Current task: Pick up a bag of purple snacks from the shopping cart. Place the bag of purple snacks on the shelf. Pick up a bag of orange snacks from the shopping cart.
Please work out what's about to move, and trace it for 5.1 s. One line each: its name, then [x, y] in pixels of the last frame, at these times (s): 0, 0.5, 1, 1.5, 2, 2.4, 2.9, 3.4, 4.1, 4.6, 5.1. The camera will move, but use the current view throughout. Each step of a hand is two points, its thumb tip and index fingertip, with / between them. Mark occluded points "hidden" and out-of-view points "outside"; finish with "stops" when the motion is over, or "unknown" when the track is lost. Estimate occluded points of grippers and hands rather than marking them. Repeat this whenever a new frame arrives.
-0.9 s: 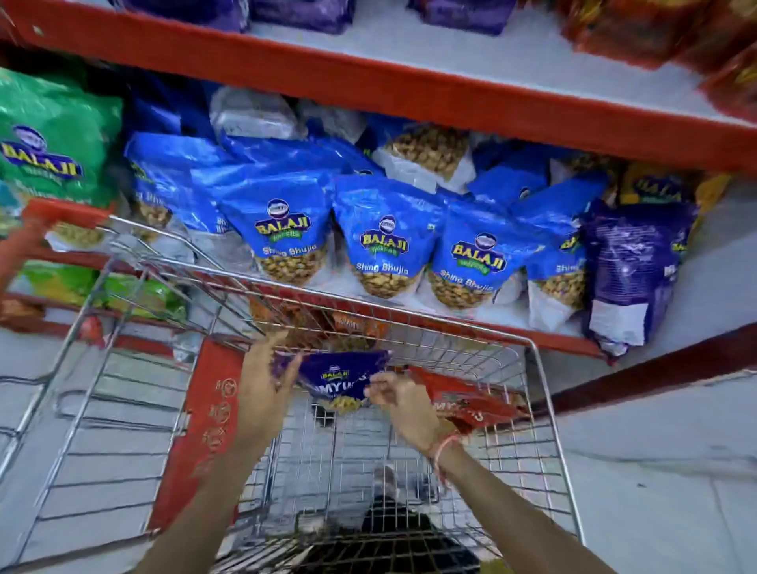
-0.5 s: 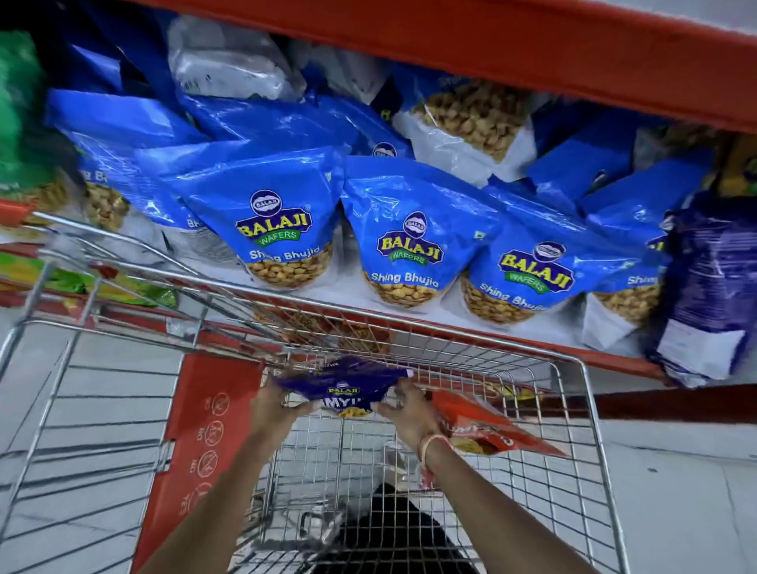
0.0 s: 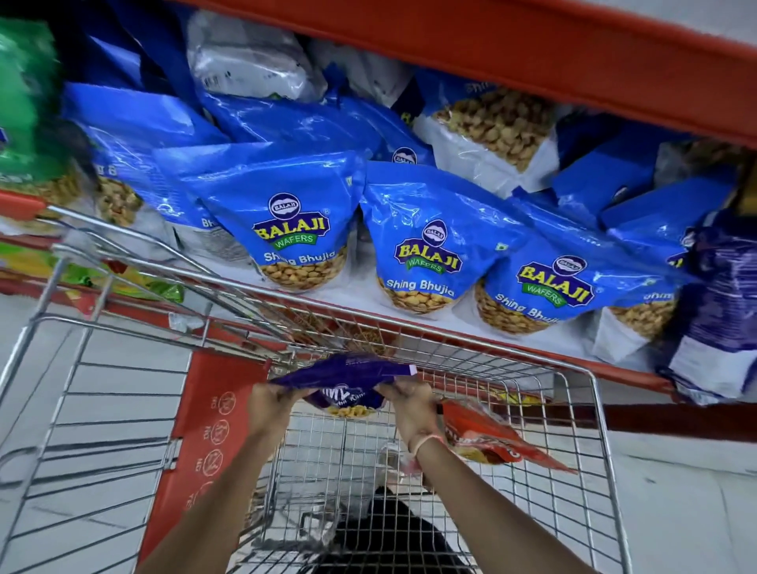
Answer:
purple Numyums snack bag: [344, 386] [336, 366] hidden hidden outside outside hidden hidden hidden hidden hidden
orange Numyums snack bag: [491, 438] [491, 438] [491, 438] [491, 438] [491, 438] [491, 438] [491, 438] [491, 438] [487, 441] [489, 428] [642, 377]
left hand: [309, 391]/[309, 387] [285, 337]/[282, 340] unknown
right hand: [382, 386]/[384, 391] [384, 356]/[398, 390] unknown

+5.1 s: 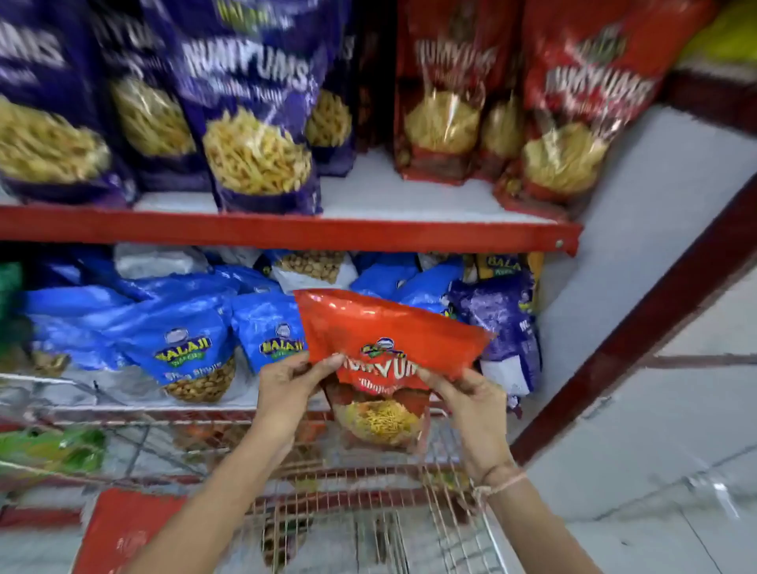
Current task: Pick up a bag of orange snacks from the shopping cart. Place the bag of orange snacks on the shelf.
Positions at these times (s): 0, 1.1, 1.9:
orange Numyums snack bag: [383, 369] [445, 88] [443, 111]
left hand: [341, 359]/[343, 359] [407, 50]/[404, 57] [353, 99]/[372, 119]
right hand: [418, 374]/[423, 378] [480, 76]/[483, 74] [511, 119]/[475, 145]

